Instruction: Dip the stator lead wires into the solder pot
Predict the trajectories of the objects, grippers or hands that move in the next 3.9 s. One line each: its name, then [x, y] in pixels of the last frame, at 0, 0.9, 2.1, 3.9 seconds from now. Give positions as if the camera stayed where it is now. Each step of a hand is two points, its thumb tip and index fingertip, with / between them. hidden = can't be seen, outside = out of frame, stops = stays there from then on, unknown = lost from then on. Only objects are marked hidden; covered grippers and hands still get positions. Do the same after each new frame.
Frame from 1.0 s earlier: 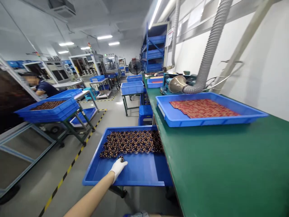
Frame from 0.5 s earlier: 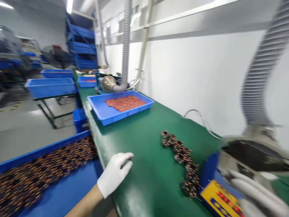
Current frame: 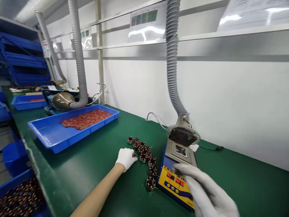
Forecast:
copper-wound stator: [134, 155] [181, 191] [178, 164] [167, 166]
left hand: [139, 157]/[136, 156] [179, 203]/[181, 177] [178, 169]/[183, 164] [176, 168]/[176, 160]
right hand: [181, 170]/[173, 166] [213, 170]/[208, 176] [180, 168]/[172, 154] [175, 170]/[167, 157]

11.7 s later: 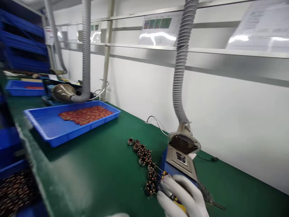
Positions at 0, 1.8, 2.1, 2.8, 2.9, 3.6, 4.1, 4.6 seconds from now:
copper-wound stator: [143, 160] [140, 161] [150, 168] [166, 193] [166, 182] [173, 175] [171, 177] [168, 177]

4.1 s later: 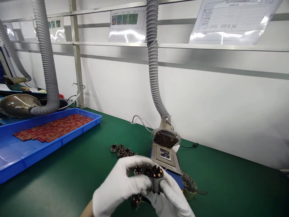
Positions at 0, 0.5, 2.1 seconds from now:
copper-wound stator: [155, 179] [151, 180] [141, 185]
left hand: [149, 171]/[151, 164] [139, 167]/[138, 156] [137, 155]/[138, 153]

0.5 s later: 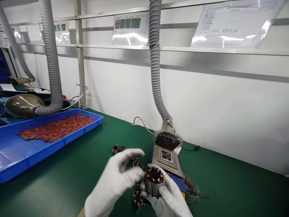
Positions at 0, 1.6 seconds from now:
copper-wound stator: [154, 182] [145, 186]
left hand: [142, 168]/[141, 157] [141, 156]/[141, 154]

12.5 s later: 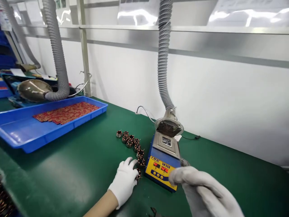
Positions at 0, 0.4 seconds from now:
copper-wound stator: [137, 174] [167, 159]
left hand: [135, 179]/[137, 176] [166, 164]/[166, 146]
right hand: [192, 176]/[181, 176] [181, 154]/[172, 145]

